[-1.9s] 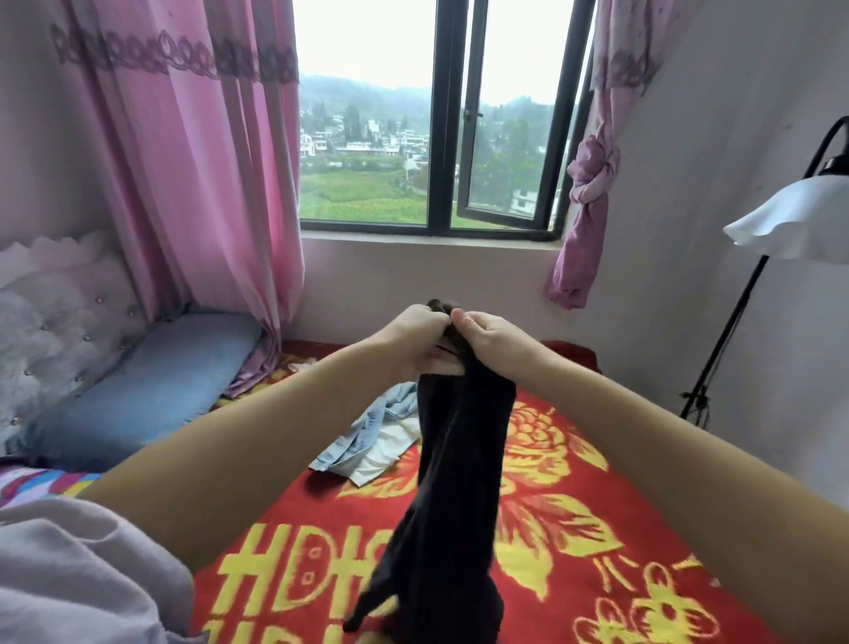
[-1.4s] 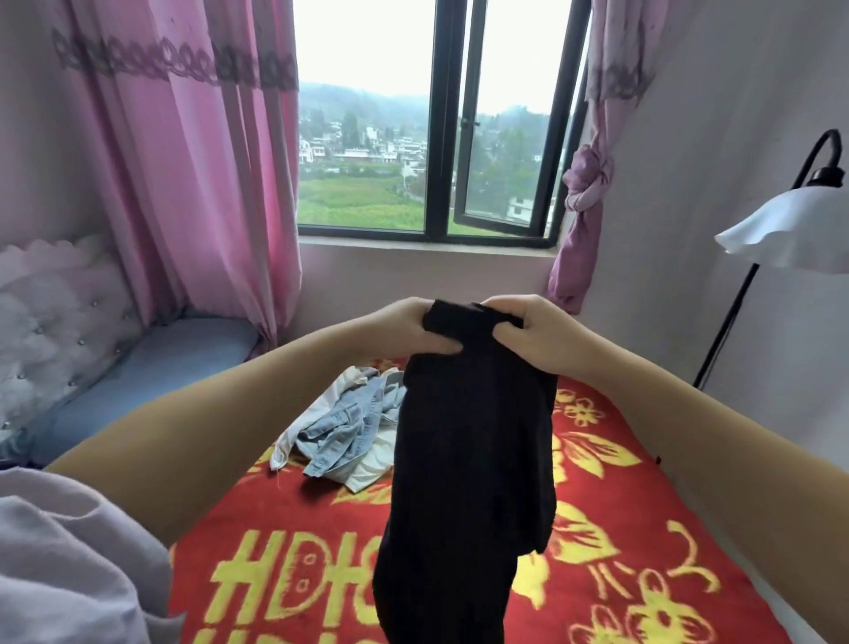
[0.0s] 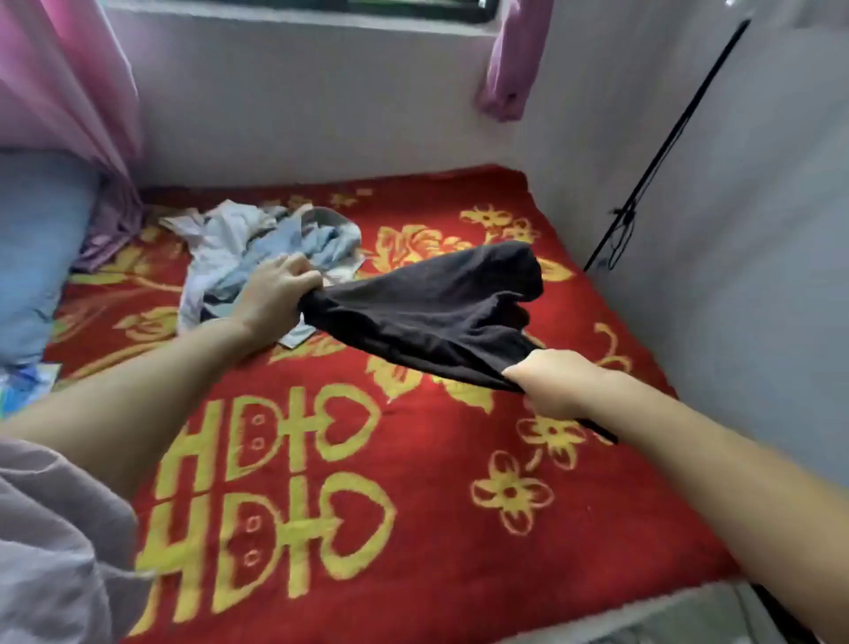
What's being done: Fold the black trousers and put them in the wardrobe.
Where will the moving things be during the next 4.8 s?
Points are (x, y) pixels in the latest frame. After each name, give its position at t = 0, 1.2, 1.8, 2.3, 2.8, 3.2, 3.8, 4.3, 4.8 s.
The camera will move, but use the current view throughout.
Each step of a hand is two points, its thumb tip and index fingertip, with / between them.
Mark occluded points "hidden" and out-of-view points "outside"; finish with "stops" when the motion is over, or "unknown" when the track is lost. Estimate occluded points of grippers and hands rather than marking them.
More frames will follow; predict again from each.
black T-shirt: (431, 316) (391, 425) (400, 418) (402, 418) (401, 421) (410, 435) (406, 439) (392, 448) (393, 445)
left hand: (296, 305)/(310, 297) (435, 516)/(415, 498) (369, 479)/(377, 476) (440, 481)/(443, 479) (425, 519)/(423, 522) (418, 587)/(421, 591) (291, 479)/(274, 492) (248, 523)/(233, 518) (453, 579)/(440, 572)
right hand: (521, 389)/(512, 384) (424, 473)/(425, 472) (426, 478)/(428, 481) (472, 459)/(465, 470) (443, 461)/(449, 461) (472, 517)/(473, 512) (382, 585)/(369, 548) (417, 615)/(419, 619) (460, 498)/(463, 497)

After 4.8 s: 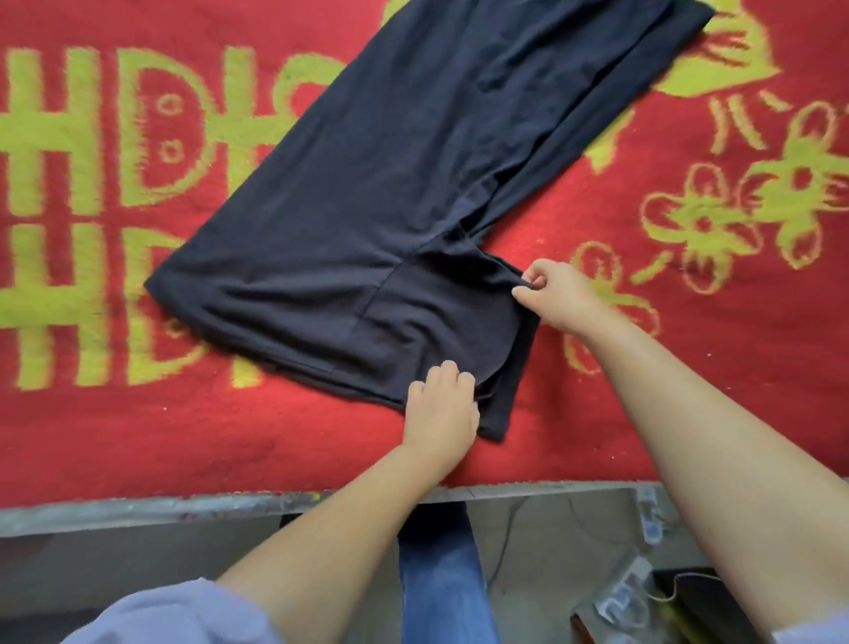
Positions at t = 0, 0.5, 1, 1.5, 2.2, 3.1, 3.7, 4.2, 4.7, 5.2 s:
black T-shirt: (418, 179) (444, 180) (435, 163) (436, 142) (359, 199) (411, 165) (422, 167) (377, 192) (453, 129) (464, 138)
left hand: (478, 396)/(461, 381) (511, 429)/(496, 365) (415, 383)/(443, 363) (233, 281)/(200, 238) (138, 242)/(138, 217) (456, 233)/(447, 242) (262, 264)/(250, 225) (156, 284)/(159, 289) (295, 38)/(318, 70) (275, 192)/(330, 160)
right hand: (516, 290)/(521, 289) (531, 289)/(550, 262) (489, 260)/(489, 257) (373, 394)/(334, 323) (317, 341)/(315, 315) (659, 34)/(660, 56) (472, 267)/(447, 207) (282, 409)/(244, 367) (468, 212)/(493, 201) (381, 290)/(376, 221)

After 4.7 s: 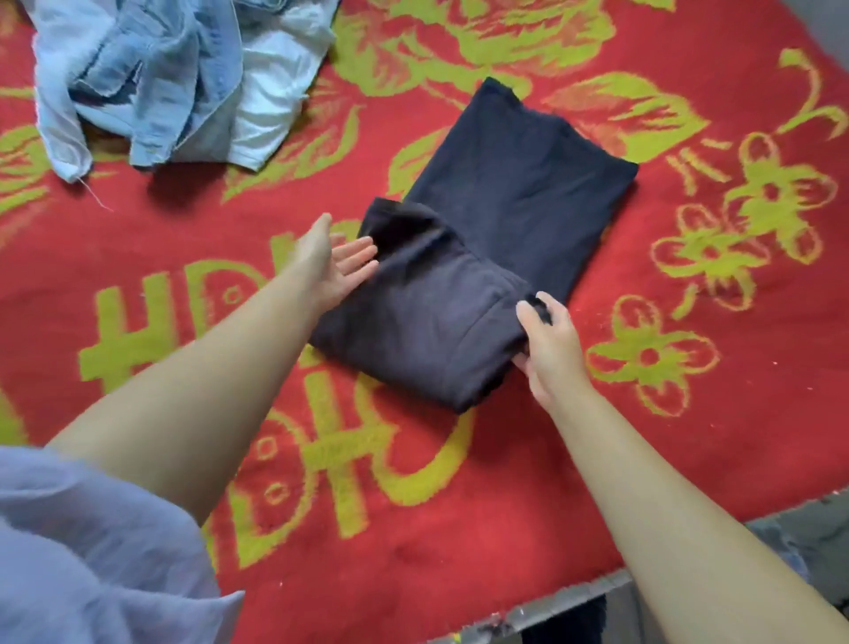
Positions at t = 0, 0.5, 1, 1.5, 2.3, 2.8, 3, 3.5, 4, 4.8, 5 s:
black T-shirt: (478, 246) (486, 249) (483, 419) (490, 374) (482, 409) (496, 350) (499, 348) (505, 319) outside hidden hidden
left hand: (340, 221)/(358, 236) (333, 338)/(376, 298) (336, 513)/(338, 532) (400, 356)/(394, 369) (383, 460)/(435, 448) (454, 327)/(462, 276) (444, 444)/(470, 370) (438, 333)/(480, 285) outside unknown
right hand: (514, 308)/(529, 291) (451, 396)/(430, 337) (546, 597)/(477, 571) (553, 395)/(578, 352) (567, 490)/(495, 457) (570, 355)/(558, 291) (513, 443)/(508, 364) (569, 356)/(524, 297) outside unknown

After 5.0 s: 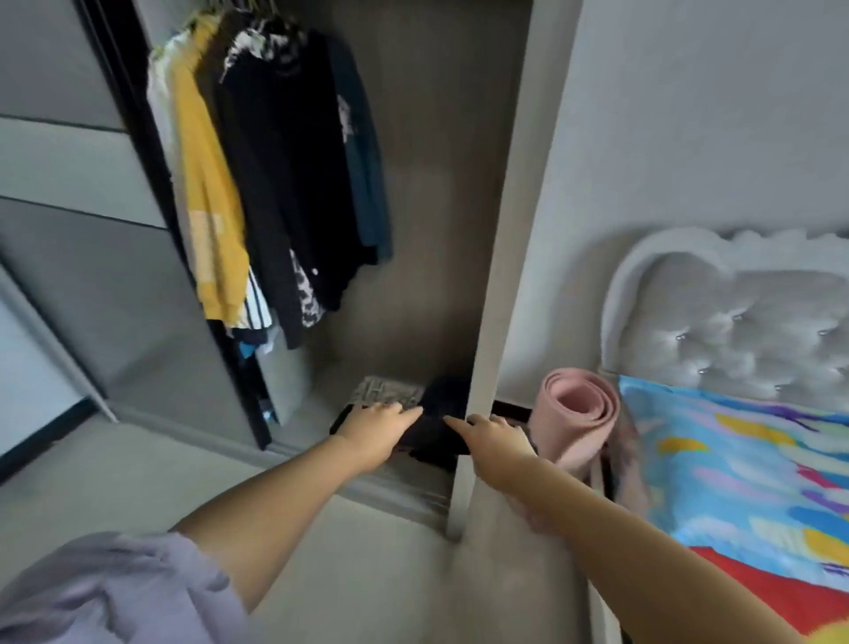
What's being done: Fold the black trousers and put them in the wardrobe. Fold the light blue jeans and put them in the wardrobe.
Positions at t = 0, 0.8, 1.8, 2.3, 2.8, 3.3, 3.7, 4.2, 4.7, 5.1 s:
black T-shirt: (432, 433) (322, 370) (387, 387) (381, 380) (381, 380) (381, 380) (381, 380) hidden hidden hidden
left hand: (382, 431)/(421, 400) (300, 378)/(319, 366) (366, 403)/(384, 386) (376, 387)/(377, 375) (359, 307)/(353, 312) (324, 298)/(310, 308) (355, 338)/(334, 345) (596, 608)/(578, 601) outside outside
right hand: (484, 449)/(447, 410) (360, 378)/(331, 364) (395, 411)/(392, 390) (392, 382)/(398, 381) (388, 314)/(393, 328) (368, 337)/(377, 352) (380, 376)/(386, 401) outside outside outside

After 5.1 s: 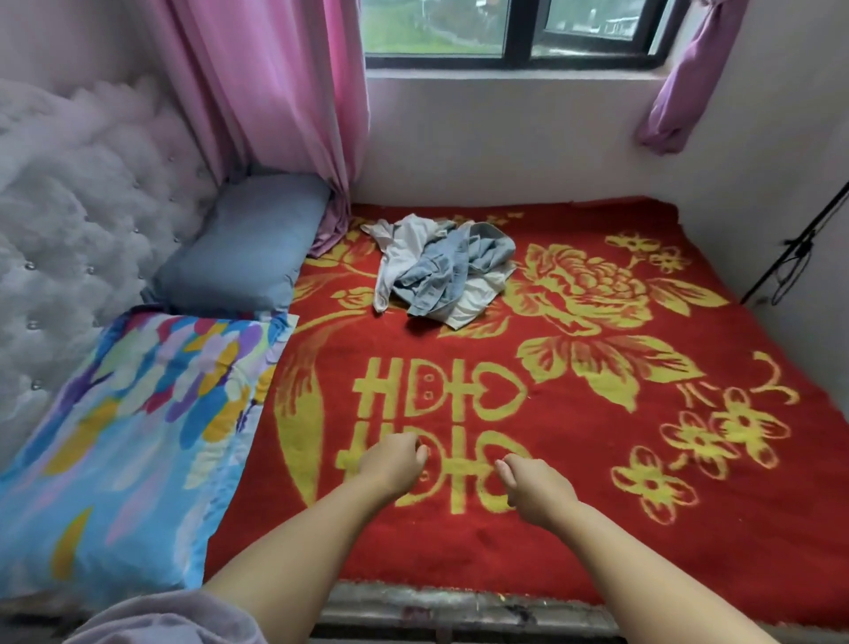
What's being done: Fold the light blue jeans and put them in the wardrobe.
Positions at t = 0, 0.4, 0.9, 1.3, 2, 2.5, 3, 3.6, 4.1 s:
light blue denim jacket: (451, 268) (451, 268) (451, 268) (445, 272) (468, 310) (510, 227) (540, 246) (487, 253) (539, 257)
crumpled white garment: (401, 248) (401, 248) (401, 248) (401, 248) (430, 312) (456, 226) stops
left hand: (420, 441)/(413, 458) (470, 366)/(466, 376) (436, 341)/(429, 326) (430, 312)/(437, 298) (464, 420)/(465, 428) (476, 269)/(460, 251) (489, 244)/(487, 254) (540, 117)/(543, 114) (489, 245)/(489, 258)
right hand: (498, 459)/(508, 485) (518, 363)/(520, 375) (471, 373)/(469, 361) (470, 379)/(468, 367) (466, 363)/(463, 373) (520, 154)/(508, 152) outside (529, 161)/(527, 150) (574, 128)/(571, 119)

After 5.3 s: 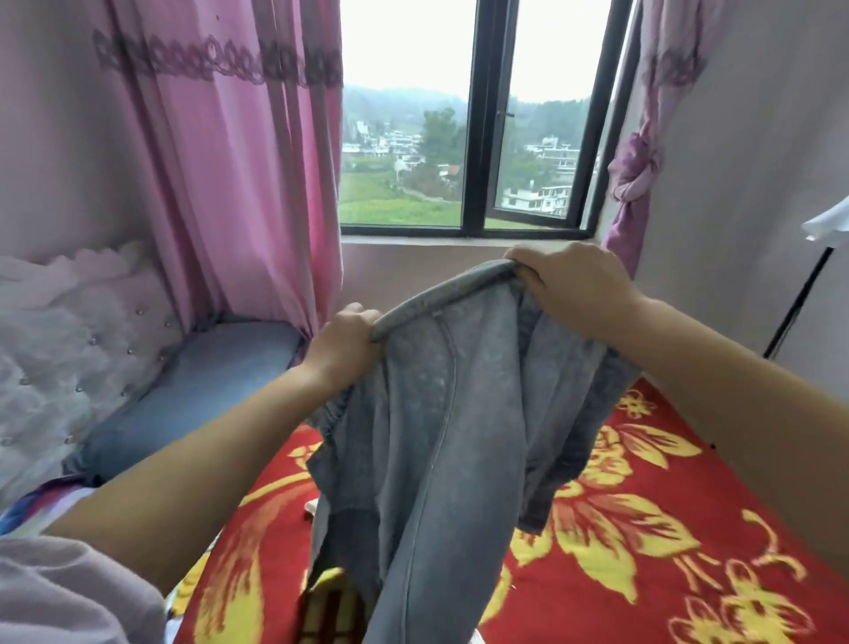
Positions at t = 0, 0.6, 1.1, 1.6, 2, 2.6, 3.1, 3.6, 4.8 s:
light blue denim jacket: (444, 438) (500, 447) (496, 449) (506, 443) (502, 464) (553, 447) (609, 510) (707, 453) (595, 600)
left hand: (376, 339)/(375, 336) (412, 306)/(423, 313) (429, 297)/(421, 304) (447, 271)/(428, 272) (467, 279)/(462, 296) (516, 304)/(511, 219) (591, 343)/(601, 328) (670, 278)/(687, 273) outside
right hand: (515, 254)/(509, 250) (625, 311)/(595, 312) (616, 293)/(614, 298) (601, 288)/(627, 296) (556, 265)/(571, 282) (596, 314)/(556, 288) (665, 448)/(656, 429) (760, 338)/(758, 342) (693, 629)/(676, 630)

